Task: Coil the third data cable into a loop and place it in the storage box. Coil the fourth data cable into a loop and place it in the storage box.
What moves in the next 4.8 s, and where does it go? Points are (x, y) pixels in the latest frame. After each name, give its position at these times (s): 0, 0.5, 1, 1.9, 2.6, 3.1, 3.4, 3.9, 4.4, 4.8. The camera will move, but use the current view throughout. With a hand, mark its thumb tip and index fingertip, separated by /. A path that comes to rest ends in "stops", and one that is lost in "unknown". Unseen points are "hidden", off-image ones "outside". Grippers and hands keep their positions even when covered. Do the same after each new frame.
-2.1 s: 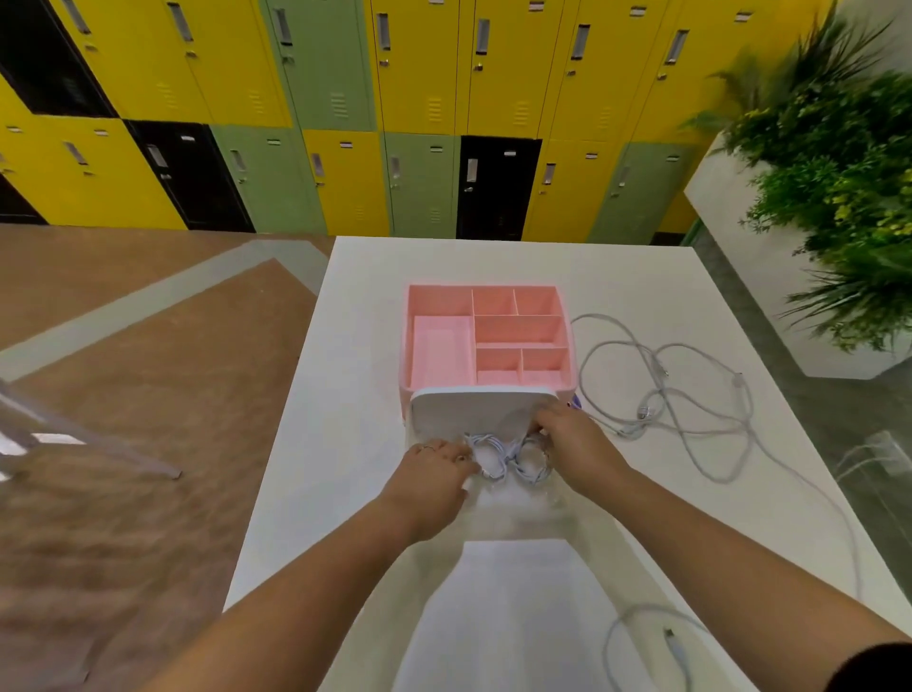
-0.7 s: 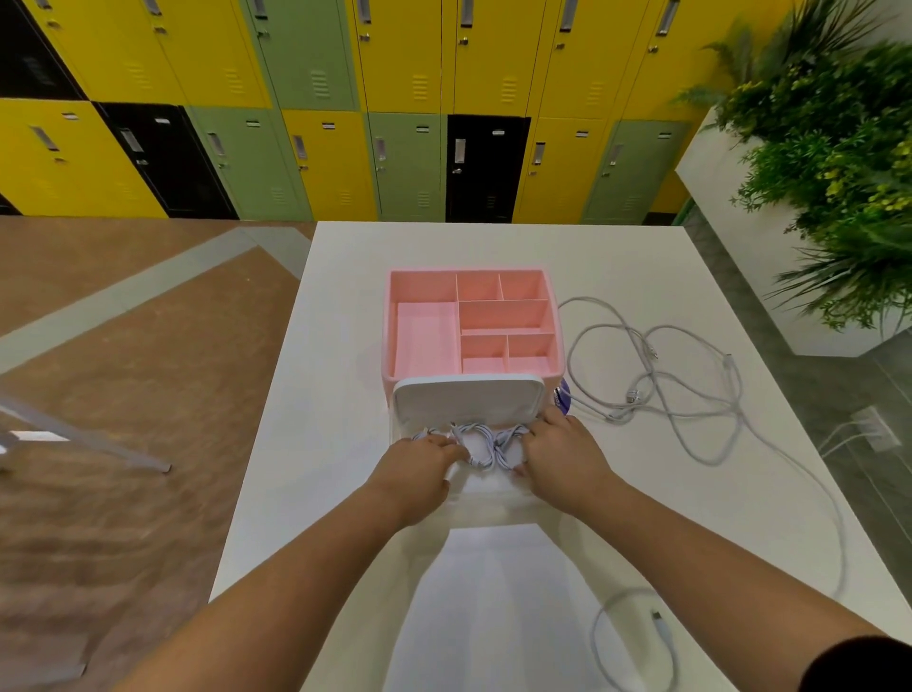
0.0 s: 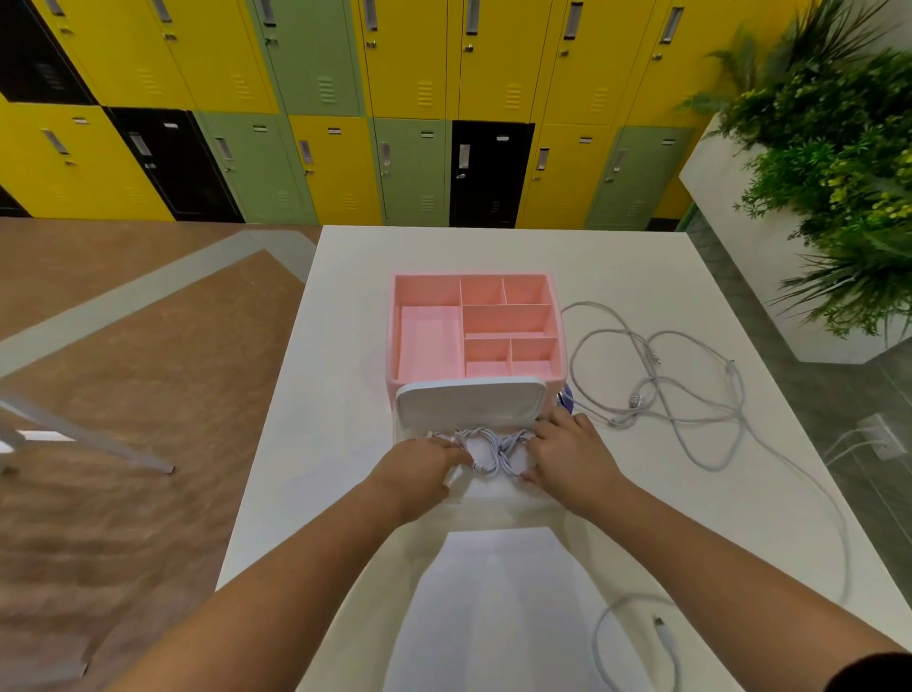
long white data cable: (798, 468) (798, 468) (798, 468) (775, 572) (832, 505) (897, 514) outside (895, 414) (879, 419) (891, 436)
left hand: (447, 477)/(478, 451) (459, 439)/(470, 437) (627, 573)/(626, 562) (751, 565)/(743, 561) (852, 414)/(904, 412) (839, 493)/(865, 512) (898, 491)/(890, 511) outside (911, 403)/(889, 350) (875, 426)/(856, 402)
right hand: (532, 504)/(545, 473) (590, 480)/(587, 458) (709, 602)/(698, 584) (771, 565)/(766, 569) (819, 513)/(793, 515) outside/(908, 497) outside outside (880, 491)/(870, 506) outside

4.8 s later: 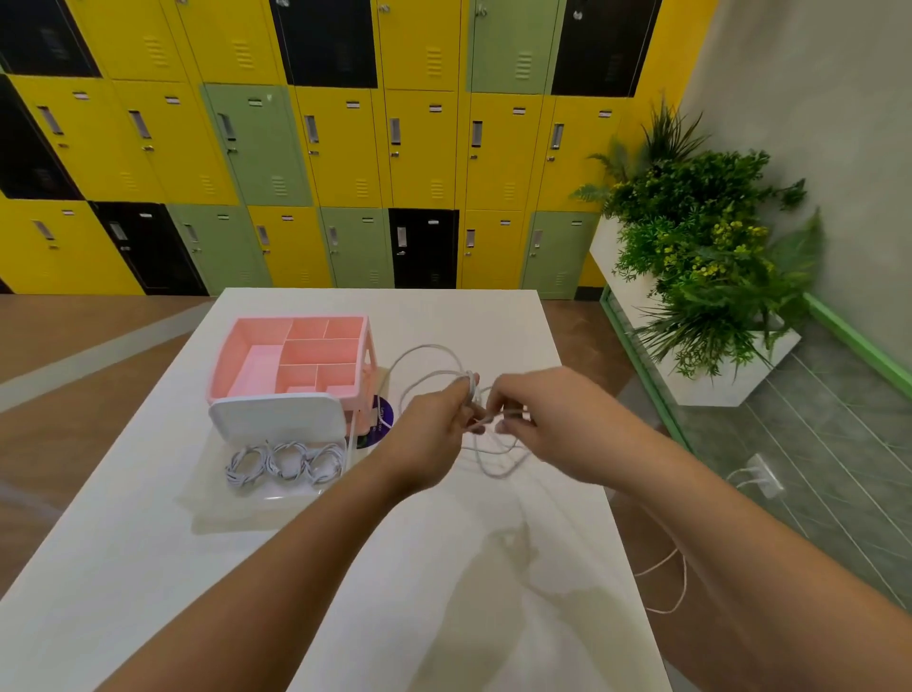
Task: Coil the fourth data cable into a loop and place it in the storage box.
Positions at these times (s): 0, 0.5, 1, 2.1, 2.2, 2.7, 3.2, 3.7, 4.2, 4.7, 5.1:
long white data cable: (476, 402) (473, 394) (466, 368) (439, 365) (451, 374) (428, 353) (439, 362) (431, 376) (425, 347) (420, 306) (414, 321)
left hand: (469, 396)/(482, 386) (462, 404)/(481, 408) (438, 358)/(473, 375) (439, 360)/(451, 347) (451, 373)/(461, 377) (417, 350)/(426, 360) (413, 362)/(443, 370) (416, 361)/(438, 408) (390, 315)/(434, 339) (378, 268)/(428, 290) (381, 291)/(423, 311)
right hand: (496, 413)/(488, 410) (504, 364)/(503, 361) (524, 367)/(517, 382) (466, 415)/(466, 431) (474, 399)/(472, 420) (495, 383)/(497, 398) (533, 353)/(528, 361) (531, 324)/(517, 340) (506, 416)/(499, 421) (525, 450)/(515, 462) (511, 430)/(510, 418)

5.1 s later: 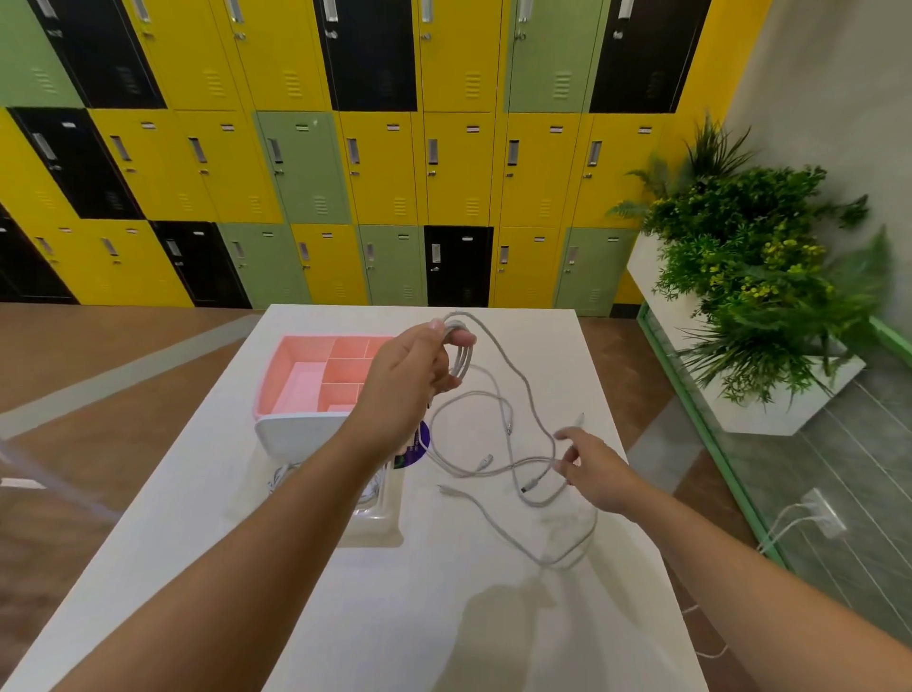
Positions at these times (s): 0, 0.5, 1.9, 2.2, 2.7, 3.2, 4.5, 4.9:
long white data cable: (460, 348) (490, 377) (489, 381) (490, 393) (507, 414) (500, 407) (505, 430) (509, 423)
left hand: (431, 320)/(472, 340) (477, 349)/(508, 376) (495, 378)/(496, 340) (492, 409)/(507, 381) (525, 418)/(524, 440) (522, 401)/(504, 431) (495, 386)/(517, 427) (501, 375)/(513, 418)
right hand: (554, 459)/(551, 446) (505, 369)/(479, 323) (501, 457)/(503, 472) (533, 441)/(524, 435) (529, 405)/(524, 415) (555, 395)/(540, 399) (524, 403)/(513, 380) (517, 406)/(500, 380)

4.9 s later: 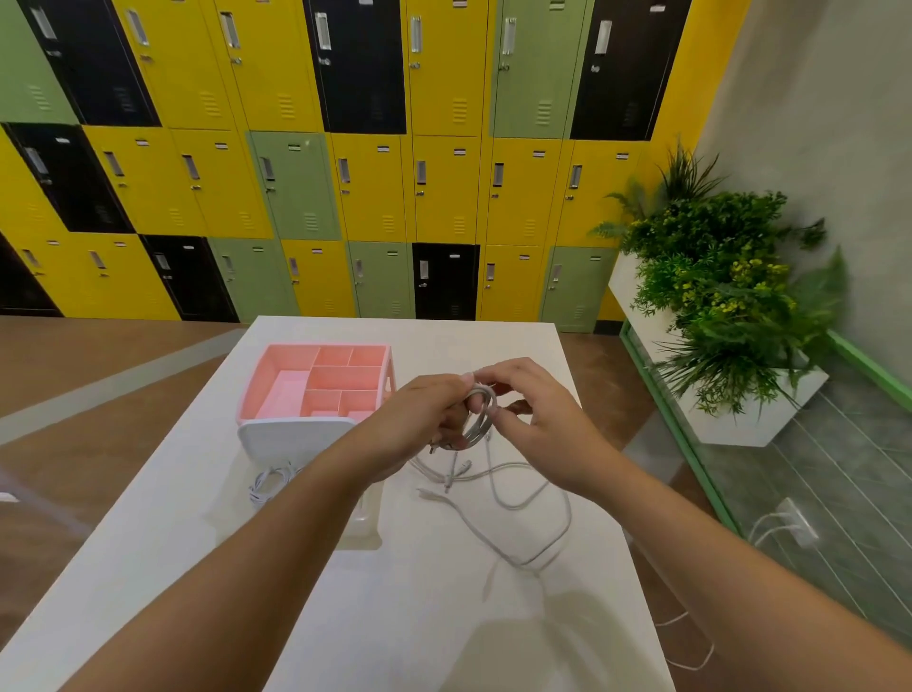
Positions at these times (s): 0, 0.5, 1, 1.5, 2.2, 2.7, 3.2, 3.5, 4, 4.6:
long white data cable: (476, 417) (484, 419) (478, 424) (483, 412) (481, 420) (477, 417) (471, 429) (473, 439) (474, 425) (482, 426)
left hand: (469, 373)/(478, 412) (480, 387)/(484, 430) (482, 384)/(473, 408) (479, 367)/(476, 396) (469, 378)/(465, 400) (472, 376)/(477, 396) (469, 376)/(464, 419) (488, 394)/(464, 430) (476, 365)/(468, 418) (481, 380)/(481, 387)
right hand: (484, 401)/(469, 378) (487, 415)/(482, 392) (490, 430)/(473, 397) (478, 408)/(498, 390) (505, 398)/(489, 423) (476, 408)/(480, 427) (497, 397)/(494, 418) (511, 386)/(504, 403) (482, 402)/(489, 405) (489, 414)/(472, 405)

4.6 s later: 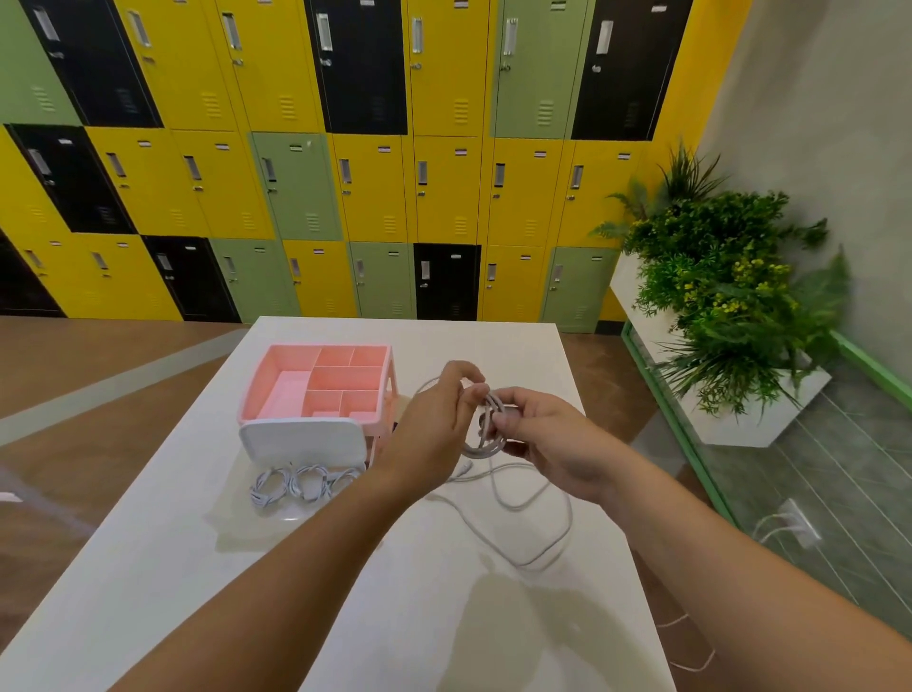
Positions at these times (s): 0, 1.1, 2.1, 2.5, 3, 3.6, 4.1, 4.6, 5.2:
long white data cable: (483, 427) (481, 423) (475, 429) (479, 419) (486, 405) (503, 438) (495, 429) (490, 431) (487, 441)
left hand: (482, 381)/(482, 388) (467, 389)/(467, 387) (473, 389)/(470, 410) (482, 377)/(472, 403) (477, 362)/(481, 385) (485, 410)/(493, 398) (483, 393)/(476, 401) (485, 391)/(485, 419) (497, 430)/(479, 434)
right hand: (490, 415)/(473, 406) (507, 405)/(496, 414) (514, 391)/(504, 398) (510, 393)/(509, 399) (488, 407)/(490, 400) (498, 426)/(508, 356) (496, 418)/(511, 349) (496, 433)/(500, 388) (513, 414)/(505, 412)

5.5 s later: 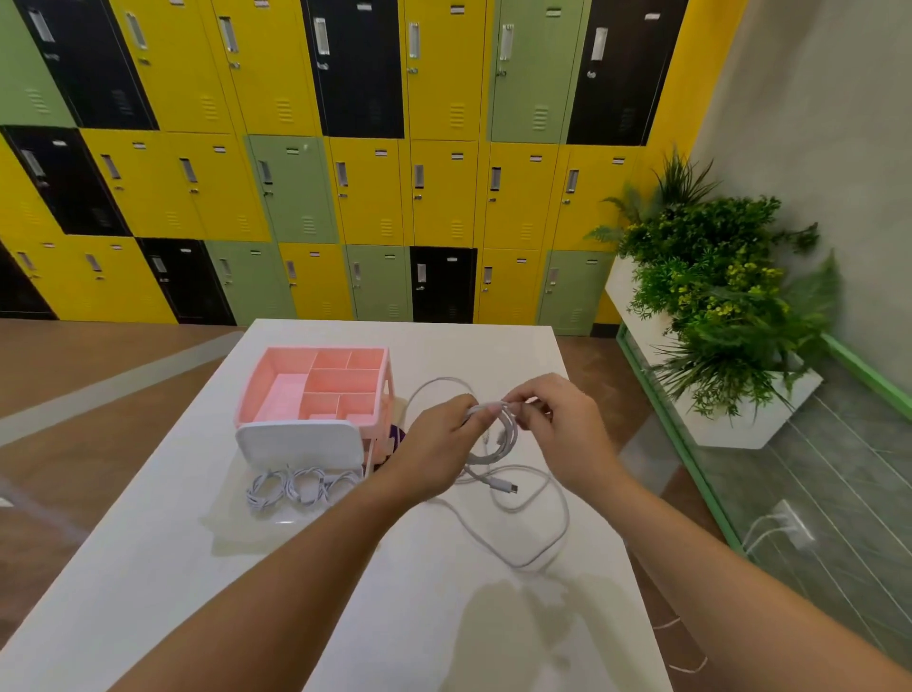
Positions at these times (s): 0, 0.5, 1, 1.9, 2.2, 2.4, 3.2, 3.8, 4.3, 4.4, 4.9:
long white data cable: (490, 435) (496, 426) (488, 425) (487, 415) (493, 430) (489, 432) (487, 424) (485, 434) (462, 437) (451, 434) (391, 418)
left hand: (495, 400)/(475, 434) (486, 384)/(476, 415) (490, 394)/(481, 419) (471, 378)/(471, 416) (482, 389)/(484, 425) (474, 392)/(476, 422) (468, 389)/(473, 426) (480, 402)/(478, 390) (452, 407)/(450, 408) (443, 403)/(442, 407) (378, 392)/(369, 402)
right hand: (517, 403)/(505, 406) (497, 417)/(497, 401) (502, 413)/(496, 387) (500, 430)/(504, 421) (499, 425)/(483, 416) (491, 424)/(481, 405) (492, 411)/(494, 397) (484, 411)/(477, 397) (463, 412)/(465, 405) (454, 407)/(455, 401) (386, 397)/(392, 391)

